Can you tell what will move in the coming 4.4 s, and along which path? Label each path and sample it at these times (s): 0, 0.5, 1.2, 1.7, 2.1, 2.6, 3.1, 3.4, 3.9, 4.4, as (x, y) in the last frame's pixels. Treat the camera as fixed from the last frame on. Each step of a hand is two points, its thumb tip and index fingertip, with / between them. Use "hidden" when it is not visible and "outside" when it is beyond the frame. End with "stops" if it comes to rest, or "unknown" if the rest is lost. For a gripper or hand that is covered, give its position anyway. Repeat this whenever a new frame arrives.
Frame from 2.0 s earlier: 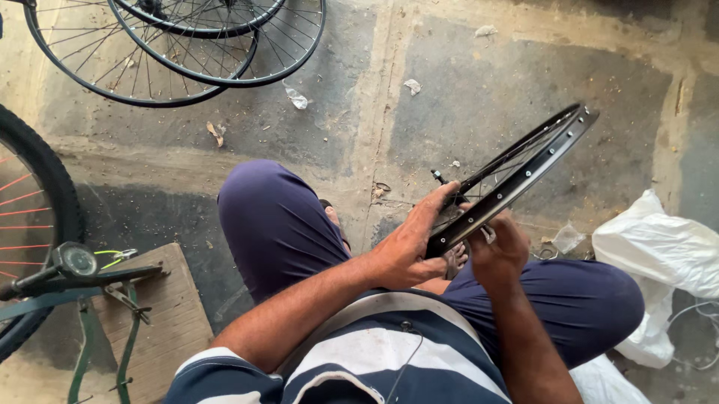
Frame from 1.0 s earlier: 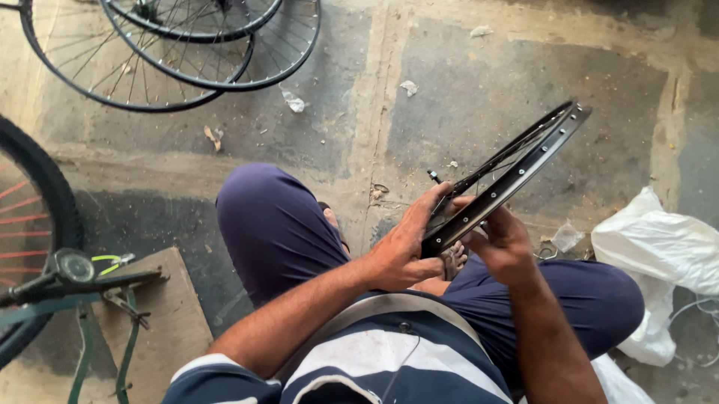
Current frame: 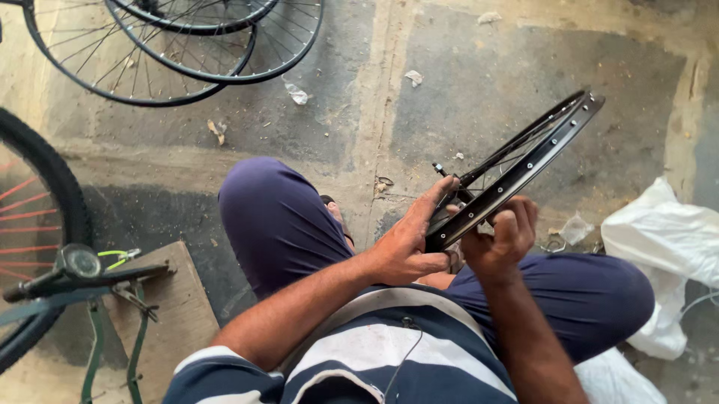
black spoked bicycle wheel: (508, 174) (508, 173) (485, 179) (506, 173) (504, 169) (498, 164) (506, 168) (513, 171) (514, 172) (509, 167)
small metal spoke wrench: (485, 227) (493, 223) hidden hidden (480, 219) (485, 211) (488, 217) hidden hidden hidden
left hand: (449, 259)/(449, 178) (448, 258)/(447, 178) (482, 205)/(515, 130) (447, 251)/(454, 175) (440, 251)/(445, 171) (444, 247)/(447, 169) (447, 253)/(450, 172) (457, 258)/(456, 172) (456, 258)/(453, 172) (448, 255)/(445, 170)
right hand: (464, 210)/(480, 213) (460, 224)/(467, 195) (489, 210)/(490, 198) (480, 208)/(470, 190) (451, 216)/(466, 189) (451, 203)/(472, 186) (485, 220)/(487, 206) (496, 227)/(468, 197) (461, 217)/(452, 193) (473, 227)/(455, 195)

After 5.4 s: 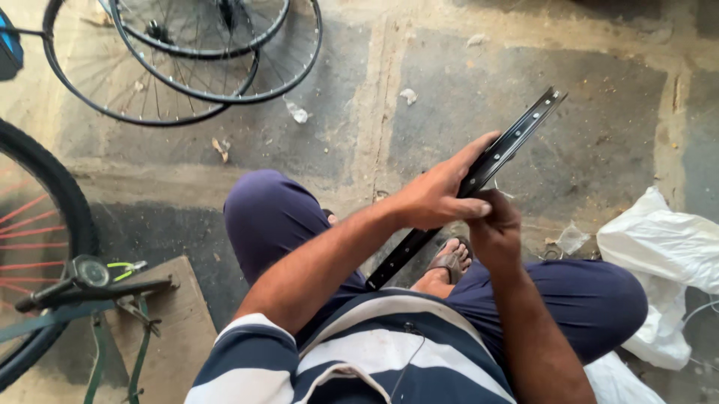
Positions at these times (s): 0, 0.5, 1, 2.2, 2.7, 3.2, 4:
black spoked bicycle wheel: (474, 183) (493, 179) (498, 179) (486, 194) (501, 183) (500, 181) (484, 184)
small metal spoke wrench: hidden hidden (474, 234) (483, 220) (487, 224) (490, 227) hidden
left hand: (481, 214)/(492, 138) (432, 257)/(443, 185) (436, 264)/(446, 185) (454, 251)/(479, 180) (451, 265)/(455, 190) (451, 262)/(450, 184) (438, 257)/(443, 184)
right hand: (471, 212)/(468, 202) (470, 223)/(469, 209) (448, 211)/(474, 222) (488, 235)/(492, 223) (474, 235)/(473, 203) (468, 221)/(474, 211) (461, 222)/(458, 204)

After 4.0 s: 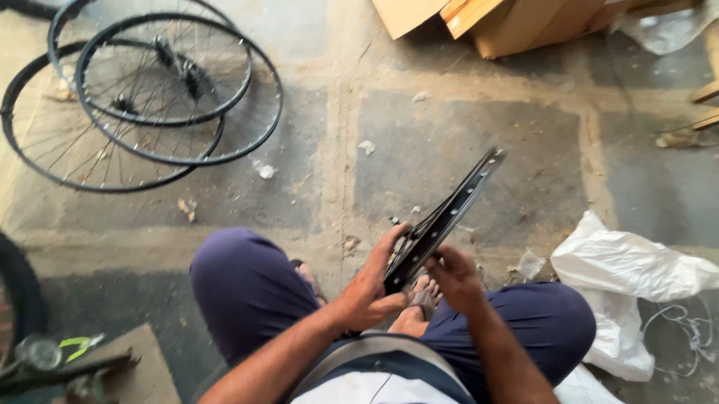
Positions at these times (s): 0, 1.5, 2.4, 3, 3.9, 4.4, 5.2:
black spoked bicycle wheel: (438, 222) (451, 218) (443, 219) (450, 215) (429, 216) (456, 219) (418, 219)
small metal spoke wrench: hidden hidden (449, 253) (445, 268) (445, 225) (446, 207) (516, 265)
left hand: (406, 295)/(402, 226) (411, 300)/(405, 226) (420, 294)/(425, 222) (414, 302)/(407, 223) (403, 271)/(402, 217) (439, 221)/(452, 186) (453, 165)/(421, 103)
right hand: (425, 259)/(421, 242) (438, 260)/(426, 239) (450, 265)/(453, 251) (415, 252)/(437, 246) (404, 238)/(398, 222) (447, 196)/(448, 187) (496, 273)/(523, 270)

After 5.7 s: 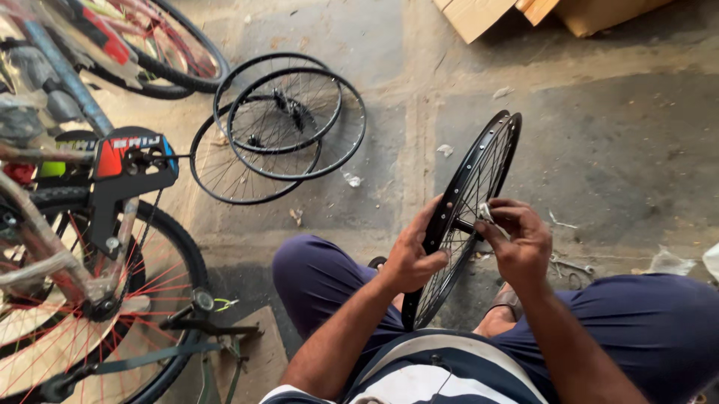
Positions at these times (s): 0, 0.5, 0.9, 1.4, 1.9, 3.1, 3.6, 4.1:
black spoked bicycle wheel: (463, 219) (456, 210) (457, 192) (469, 192) (452, 211) (476, 196) (479, 191) (484, 192)
small metal spoke wrench: (486, 213) (461, 214) (469, 229) (476, 229) (481, 228) (485, 245) (488, 230) hidden
left hand: (447, 253)/(444, 196) (433, 278)/(425, 214) (442, 274)/(432, 216) (452, 280)/(434, 219) (475, 192)/(466, 135) (472, 282)/(433, 213) (471, 280)/(436, 213) (464, 280)/(435, 210)
right hand: (479, 224)/(489, 214) (459, 214)/(446, 201) (448, 220)/(460, 216) (472, 237)/(454, 212) (470, 231)/(472, 208) (461, 238)/(474, 234) (462, 244)/(457, 223) (455, 218)/(459, 199)

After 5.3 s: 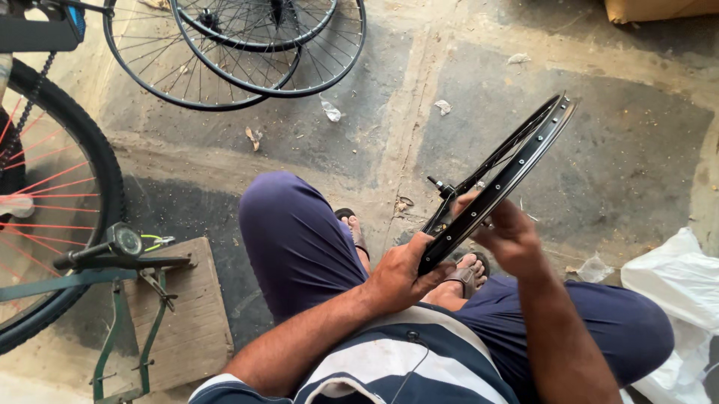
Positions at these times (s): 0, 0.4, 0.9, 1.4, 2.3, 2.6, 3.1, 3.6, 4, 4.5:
black spoked bicycle wheel: (494, 182) (490, 181) (492, 181) (495, 182) (488, 184) (478, 191) (501, 187) (493, 177) (497, 180) (501, 183)
left hand: (450, 271)/(437, 246) (446, 268)/(434, 243) (447, 267)/(434, 243) (448, 272)/(436, 246) (448, 268)/(432, 243) (488, 217)/(482, 146) (448, 262)/(451, 220) (450, 259)/(438, 236) (453, 261)/(438, 240) (449, 266)/(437, 245)
right hand: (474, 219)/(466, 200) (467, 218)/(469, 206) (453, 208)/(484, 210) (470, 232)/(465, 201) (459, 212)/(470, 196) (485, 206)/(471, 189) (486, 213)/(482, 200) (488, 201)/(472, 185) (457, 195)/(484, 214) (488, 229)/(465, 205)

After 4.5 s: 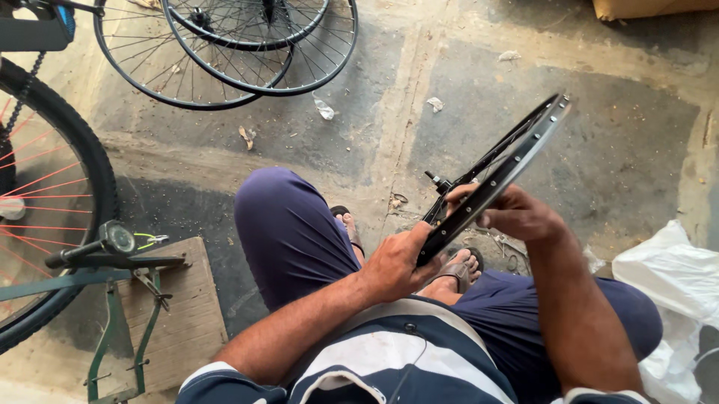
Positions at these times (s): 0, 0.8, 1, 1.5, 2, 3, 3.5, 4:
black spoked bicycle wheel: (492, 177) (484, 176) (487, 172) (479, 165) (477, 165) (477, 164) (480, 166) (485, 169)
small metal spoke wrench: (478, 213) (474, 207) (472, 210) (466, 220) (472, 202) (467, 200) (479, 193) (479, 215)
left hand: (442, 259)/(431, 240) (442, 244)/(457, 183) (435, 253)/(443, 191) (437, 247)/(432, 182) stops
right hand: (480, 222)/(457, 199) (477, 215)/(486, 196) (477, 207)/(471, 190) (449, 207)/(470, 212) (471, 202)/(475, 191) (460, 206)/(466, 193) (477, 190)/(458, 173) (454, 201)/(470, 199)

